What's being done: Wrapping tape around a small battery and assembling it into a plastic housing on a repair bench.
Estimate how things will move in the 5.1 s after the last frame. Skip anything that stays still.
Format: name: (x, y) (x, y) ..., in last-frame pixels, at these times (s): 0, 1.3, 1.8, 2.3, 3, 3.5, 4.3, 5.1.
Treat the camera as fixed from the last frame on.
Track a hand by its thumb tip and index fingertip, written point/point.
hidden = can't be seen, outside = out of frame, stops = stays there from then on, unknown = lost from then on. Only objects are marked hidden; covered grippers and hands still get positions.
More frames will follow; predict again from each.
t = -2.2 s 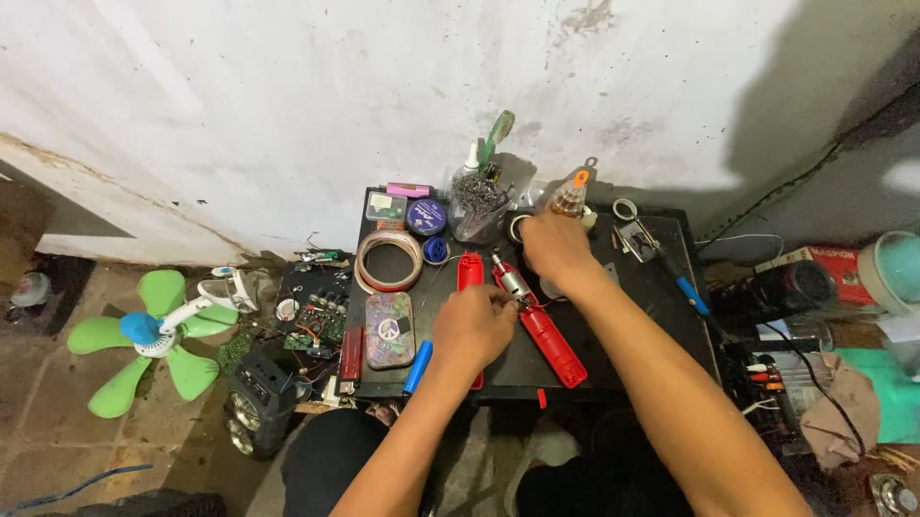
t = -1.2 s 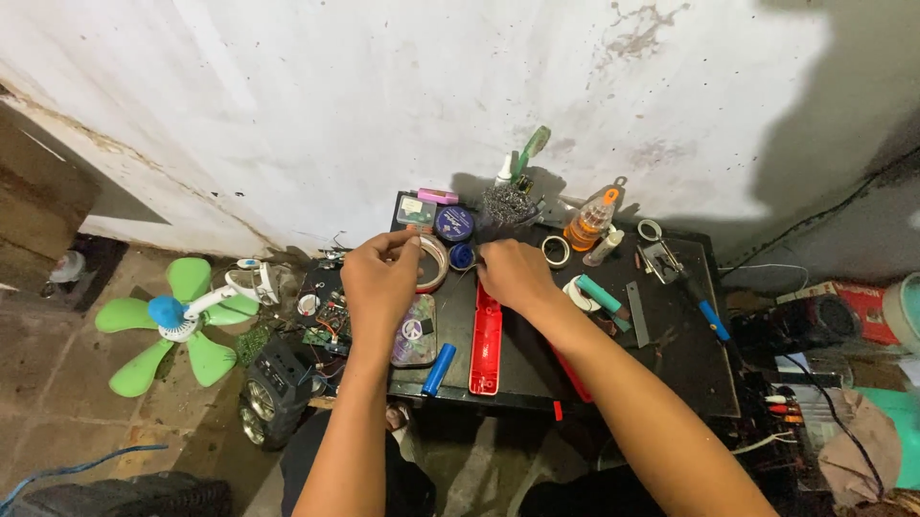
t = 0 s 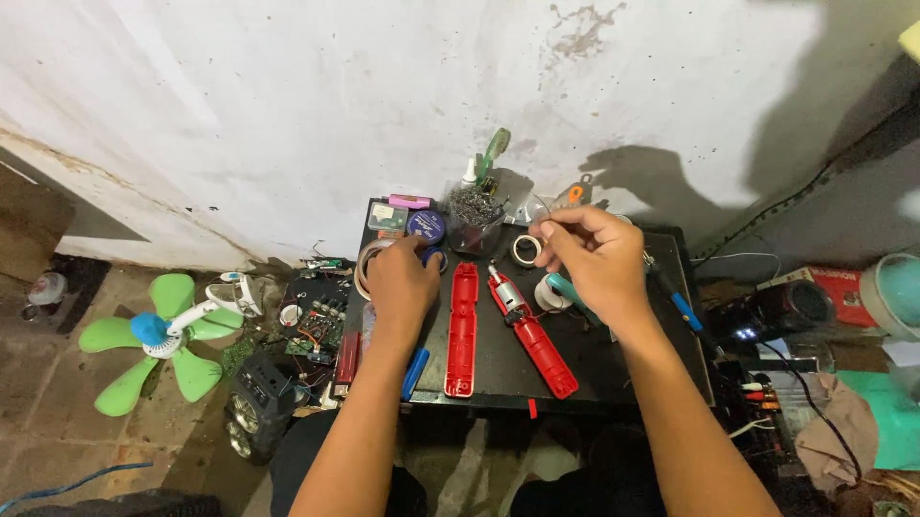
blue solder wire spool: (433, 258) (530, 297) (526, 299) (542, 291) (546, 306) (546, 316) (526, 282) (520, 276)
left hand: (438, 259)/(427, 249) (521, 292)/(520, 283) (519, 293)/(520, 277) (523, 291)/(526, 280) (550, 330)/(541, 281) (550, 345)/(550, 290) (522, 296)/(526, 258) (508, 291)/(520, 257)
right hand: (545, 226)/(537, 218) (546, 300)/(543, 283) (538, 306)/(531, 297) (555, 295)/(545, 291) (549, 309)/(540, 313) (546, 315)/(531, 316) (526, 320)/(518, 310) (527, 329)/(518, 317)

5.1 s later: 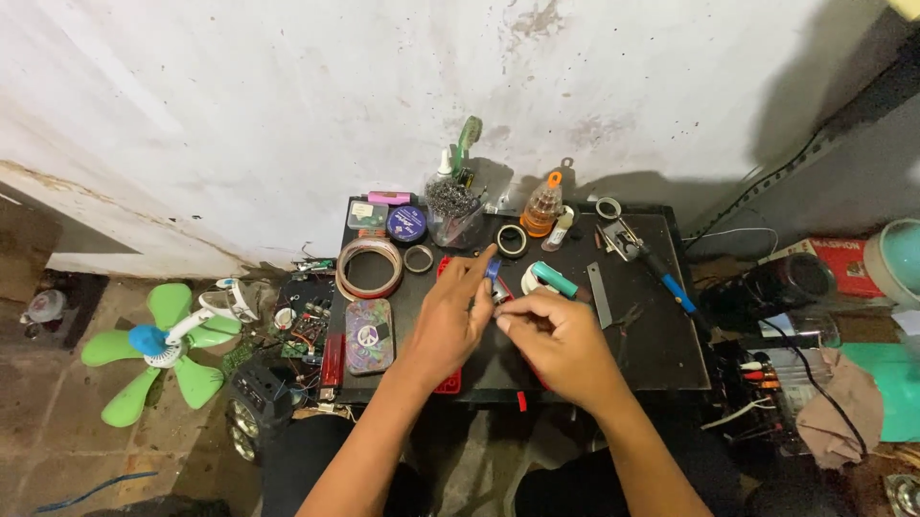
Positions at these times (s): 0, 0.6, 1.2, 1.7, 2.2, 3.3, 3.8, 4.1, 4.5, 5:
blue solder wire spool: (493, 269) (521, 292) (521, 293) (520, 291) (517, 293) (518, 297) (521, 302) stops
left hand: (483, 284)/(494, 249) (512, 302)/(533, 274) (507, 296)/(524, 262) (508, 293)/(524, 270) (505, 303)/(518, 281) (504, 306)/(518, 287) (505, 311)/(519, 288) (502, 313)/(519, 295) (507, 313)/(512, 305) (507, 310)/(509, 301)
right hand: (504, 322)/(496, 311) (535, 281)/(525, 278) (538, 281)/(531, 278) (533, 280)/(524, 276) (527, 285)/(518, 284) (527, 284)/(518, 282) (535, 284)/(526, 281) stops

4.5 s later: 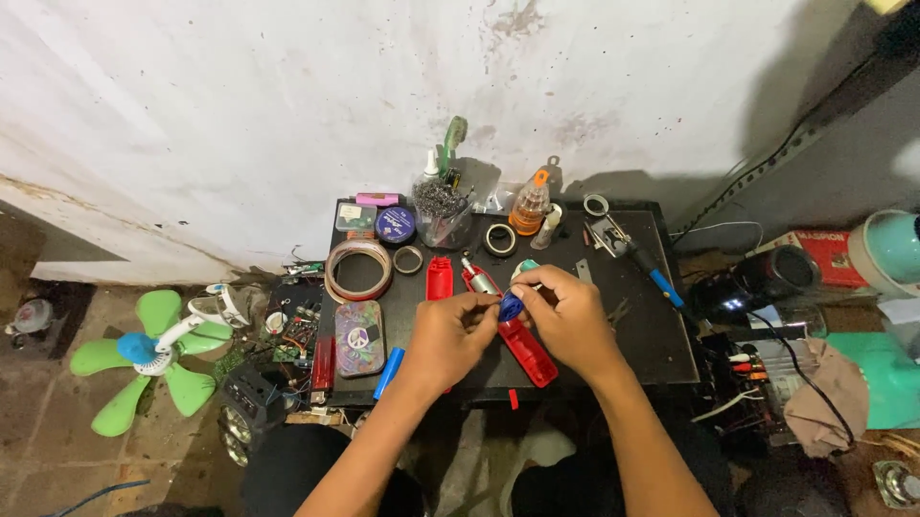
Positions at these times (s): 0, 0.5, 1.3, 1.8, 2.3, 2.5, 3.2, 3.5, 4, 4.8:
blue solder wire spool: (510, 306) (512, 301) (487, 277) (487, 277) (496, 295) (498, 317) (507, 311) (509, 309) (500, 298) (486, 274)
left hand: (496, 311)/(500, 303) (495, 308)/(497, 299) (467, 285)/(472, 275) (468, 284)/(472, 274) (483, 302)/(484, 297) (485, 306)/(489, 301) (489, 309)/(495, 300) (490, 311)/(496, 303) (479, 298)/(485, 289) (466, 278)/(475, 268)
right hand: (520, 288)/(512, 284) (525, 284)/(515, 281) (508, 285)/(501, 286) (489, 308)/(488, 307) (493, 304)/(492, 306) (494, 300)/(488, 305) (515, 293)/(510, 288) (520, 289)/(513, 285) (525, 279)/(515, 276) (508, 284)/(501, 277)

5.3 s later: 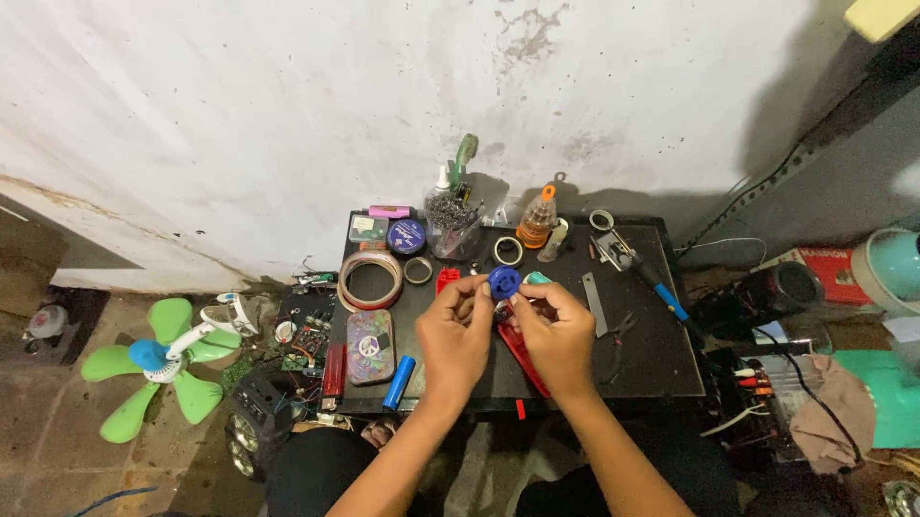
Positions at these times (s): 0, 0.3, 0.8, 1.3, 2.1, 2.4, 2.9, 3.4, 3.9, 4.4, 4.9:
blue solder wire spool: (503, 283) (506, 283) (512, 290) (513, 293) (444, 261) (411, 235) stops
left hand: (482, 288)/(489, 277) (487, 293)/(492, 281) (496, 305)/(496, 290) (499, 306)/(501, 293) (441, 271)/(434, 263) (400, 228)/(394, 226) (383, 218)/(379, 211) (446, 292)/(443, 269) (432, 279)/(425, 255) (360, 259)/(354, 241) (357, 259)/(349, 238)
right hand: (517, 299)/(517, 288) (513, 302)/(511, 286) (518, 300)/(524, 281) (520, 300)/(525, 287) (523, 288)/(523, 281) (570, 269)/(567, 268) (618, 263)/(616, 260) (667, 283)/(665, 279) (622, 306)/(625, 298) (561, 276)/(561, 267) (496, 262)/(506, 263)

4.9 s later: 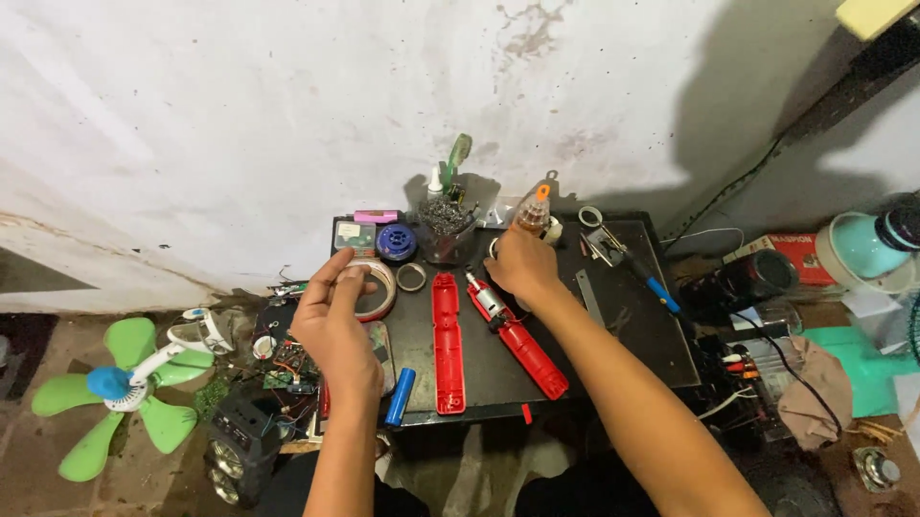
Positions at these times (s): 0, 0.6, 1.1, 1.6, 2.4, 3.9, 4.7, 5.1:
black electrical tape roll with white core: (497, 248) (527, 256) (519, 318) (539, 310) (533, 320) (542, 325) hidden hidden
left hand: (357, 274)/(345, 251) (451, 286)/(451, 270) (498, 313)/(501, 300) (506, 309)/(511, 291) (500, 318)/(506, 322) (501, 310)/(506, 311) (545, 304)/(543, 282) (537, 299)/(535, 279)
right hand: (491, 265)/(500, 265) (513, 278)/(516, 273) (550, 310)/(559, 289) (532, 333)/(533, 294) (515, 336)/(515, 305) (542, 331)/(533, 329) (619, 282)/(613, 281) (613, 288)/(609, 283)

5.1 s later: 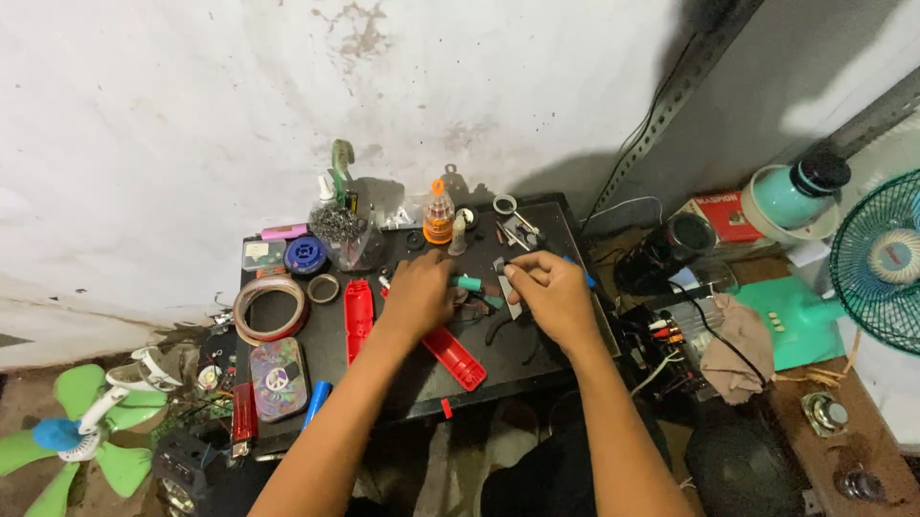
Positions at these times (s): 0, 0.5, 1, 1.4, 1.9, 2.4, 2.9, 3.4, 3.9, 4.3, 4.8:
black electrical tape roll with white core: hidden hidden hidden (496, 312) (497, 314) (497, 320) (509, 330) (498, 344) (498, 351) (514, 344) (509, 340)
teal cylindrical battery: (466, 283) (450, 303) (444, 314) (450, 313) (452, 315) (458, 319) (458, 317) (458, 321) (461, 320) (453, 312) (461, 313)
left hand: (454, 293)/(451, 273) (442, 316)/(443, 294) (450, 328)/(441, 306) (457, 321)/(447, 303) (458, 320)/(453, 305) (469, 326)/(459, 308) (469, 324)/(459, 307) (467, 329)/(458, 311) (461, 328)/(456, 307) (471, 319)/(456, 300) (476, 323)/(460, 301)
right hand: (507, 273)/(507, 269) (498, 279)/(498, 266) (470, 295)/(468, 286) (485, 291)/(483, 284) (481, 292)/(479, 285) (470, 305)/(478, 299) (478, 302)/(487, 297) (459, 311)/(473, 319) (466, 311)/(479, 327) (487, 301)/(498, 315) (482, 299)/(495, 309)

